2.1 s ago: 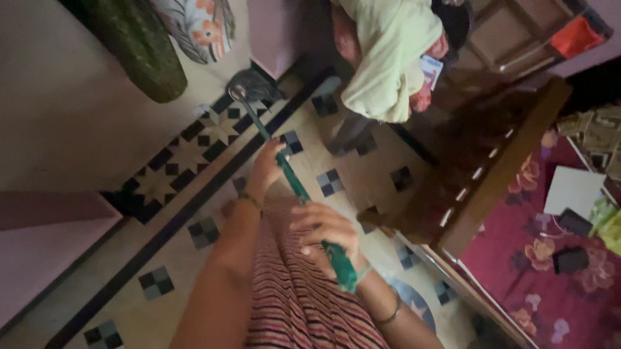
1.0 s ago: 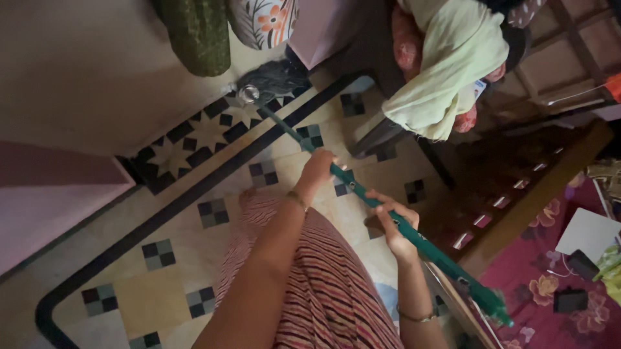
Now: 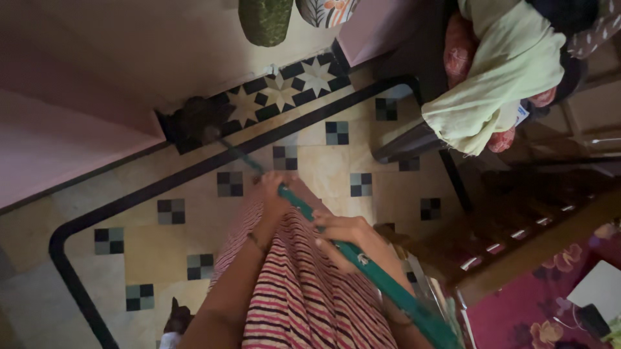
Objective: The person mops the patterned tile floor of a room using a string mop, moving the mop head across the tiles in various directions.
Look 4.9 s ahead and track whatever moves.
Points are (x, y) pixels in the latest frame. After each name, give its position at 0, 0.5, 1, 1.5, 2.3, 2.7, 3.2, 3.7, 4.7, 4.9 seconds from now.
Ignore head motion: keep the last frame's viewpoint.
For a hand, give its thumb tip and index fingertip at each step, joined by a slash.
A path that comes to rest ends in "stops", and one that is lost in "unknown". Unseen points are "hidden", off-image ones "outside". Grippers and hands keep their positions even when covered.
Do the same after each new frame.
string mop with green handle: (289, 196) (334, 177) (264, 191) (262, 210) (379, 207) (352, 214) (215, 236) (65, 292) (154, 331) (174, 338)
left hand: (293, 185)/(286, 182) (341, 172)/(328, 170) (269, 174)/(264, 174) (265, 197)/(260, 198) (379, 200)/(373, 198) (348, 211)/(348, 200) (233, 224)/(227, 222) (105, 264)/(103, 264) (199, 287)/(188, 291) (211, 297)/(210, 296)
right hand: (317, 242)/(320, 237) (366, 227)/(371, 231) (294, 228)/(299, 230) (290, 264)/(292, 258) (391, 259)/(390, 258) (391, 263)/(388, 266) (215, 284)/(219, 283) outside outside outside

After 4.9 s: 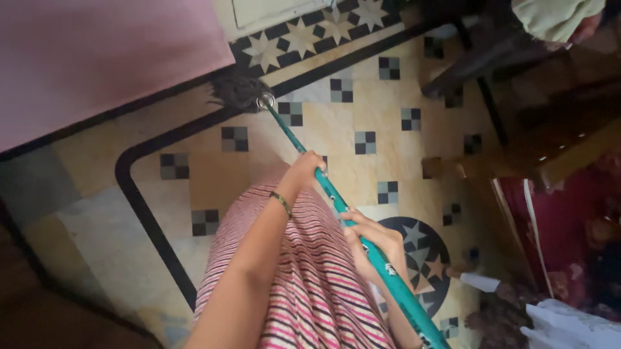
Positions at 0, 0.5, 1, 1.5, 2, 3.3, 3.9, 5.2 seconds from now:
string mop with green handle: (323, 180) (265, 203) (135, 237) (64, 257) (12, 306) (18, 284) (95, 346) (55, 344)
left hand: (321, 176)/(321, 175) (266, 195)/(266, 192) (156, 215)/(160, 208) (99, 237)/(98, 230) (66, 260)/(56, 273) (67, 246)/(61, 257) (129, 301)/(130, 315) (87, 291)/(89, 310)
right hand: (348, 229)/(349, 228) (290, 246)/(290, 248) (120, 298)/(121, 297) (46, 319)/(46, 315) outside outside outside outside

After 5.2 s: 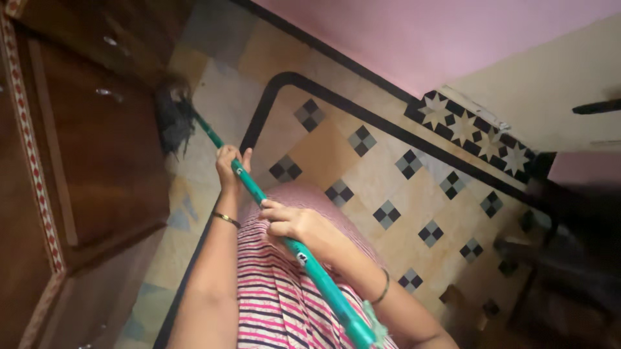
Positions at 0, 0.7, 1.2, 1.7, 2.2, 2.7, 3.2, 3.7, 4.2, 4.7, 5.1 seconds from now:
string mop with green handle: (242, 173) (291, 112) (373, 170) (434, 242) (435, 251) (368, 211) (347, 194) (332, 182) (291, 203) (336, 226) (420, 261)
left hand: (250, 151)/(238, 164) (295, 109)/(287, 112) (371, 171)/(358, 164) (423, 241)/(413, 227) (409, 235)/(410, 230) (350, 193)/(350, 189) (345, 193)/(337, 182) (330, 180)/(323, 174) (292, 191)/(280, 192) (336, 209)/(326, 211) (417, 255)/(403, 247)
right hand: (267, 242)/(270, 234) (298, 165)/(303, 161) (388, 228)/(394, 227) (448, 299)/(450, 300) (474, 313)/(471, 315) (400, 272)/(403, 271) (358, 228)/(360, 220) (343, 215)/(344, 209) (315, 245)/(310, 239) (366, 278)/(361, 269) (448, 319)/(448, 309)

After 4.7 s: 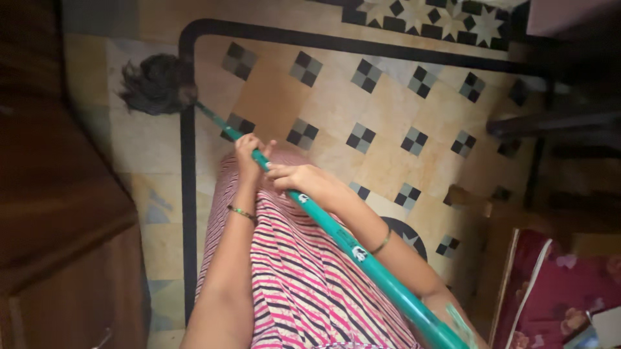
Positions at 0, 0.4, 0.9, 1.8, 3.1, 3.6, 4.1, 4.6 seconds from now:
string mop with green handle: (260, 159) (360, 164) (406, 201) (297, 216) (381, 240) (464, 249) (459, 259) (366, 260)
left hand: (272, 145)/(261, 150) (370, 161)/(353, 159) (394, 198)/(390, 193) (290, 205)/(290, 200) (382, 219)/(368, 219) (458, 237)/(449, 230) (435, 244)/(434, 239) (353, 241)/(347, 234)
right hand: (288, 198)/(279, 191) (384, 209)/(381, 199) (418, 232)/(420, 226) (312, 252)/(307, 247) (416, 296)/(412, 291) (487, 294)/(487, 291) (489, 299)/(487, 297) (388, 302)/(386, 299)

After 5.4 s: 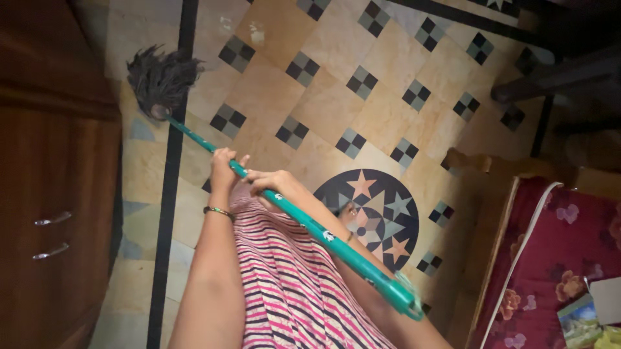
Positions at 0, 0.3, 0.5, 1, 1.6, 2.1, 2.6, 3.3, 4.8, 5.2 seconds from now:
string mop with green handle: (238, 169) (284, 170) (333, 168) (466, 192) (473, 219) (367, 193) (233, 204) (281, 221) (368, 199) (367, 199)
left hand: (248, 158)/(233, 164) (292, 158)/(276, 162) (335, 157)/(321, 158) (458, 188)/(446, 183) (450, 216)/(452, 205) (351, 191)/(348, 179) (241, 190)/(229, 197) (280, 201)/(269, 211) (364, 180)/(353, 182) (367, 182)/(356, 185)
right hand: (263, 201)/(255, 193) (316, 209)/(307, 201) (367, 211)/(361, 205) (496, 228)/(495, 222) (500, 243)/(501, 240) (396, 219)/(395, 215) (262, 232)/(255, 227) (322, 259)/(317, 251) (406, 239)/(402, 237) (395, 232)/(391, 230)

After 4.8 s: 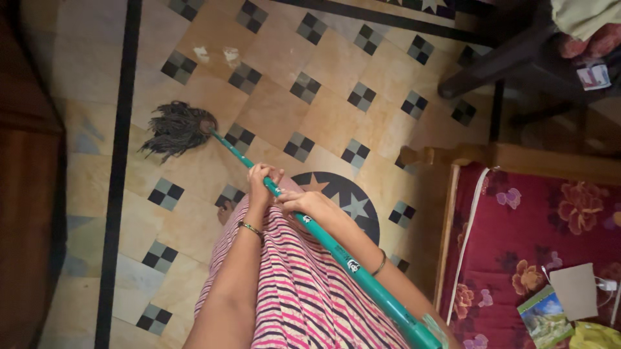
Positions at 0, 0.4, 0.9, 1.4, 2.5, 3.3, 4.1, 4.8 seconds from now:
string mop with green handle: (272, 186) (276, 188) (312, 179) (382, 155) (471, 179) (429, 179) (383, 180) (454, 208)
left hand: (282, 173)/(272, 176) (285, 175)/(275, 179) (317, 165)/(308, 167) (385, 152)/(374, 151) (460, 190)/(453, 183) (407, 184)/(409, 178) (377, 179)/(367, 179) (454, 211)/(435, 202)
right hand: (291, 219)/(287, 216) (295, 217)/(290, 215) (339, 212)/(337, 204) (405, 186)/(398, 179) (484, 190)/(488, 184) (446, 194)/(450, 190) (418, 199)/(419, 193) (472, 223)/(474, 231)

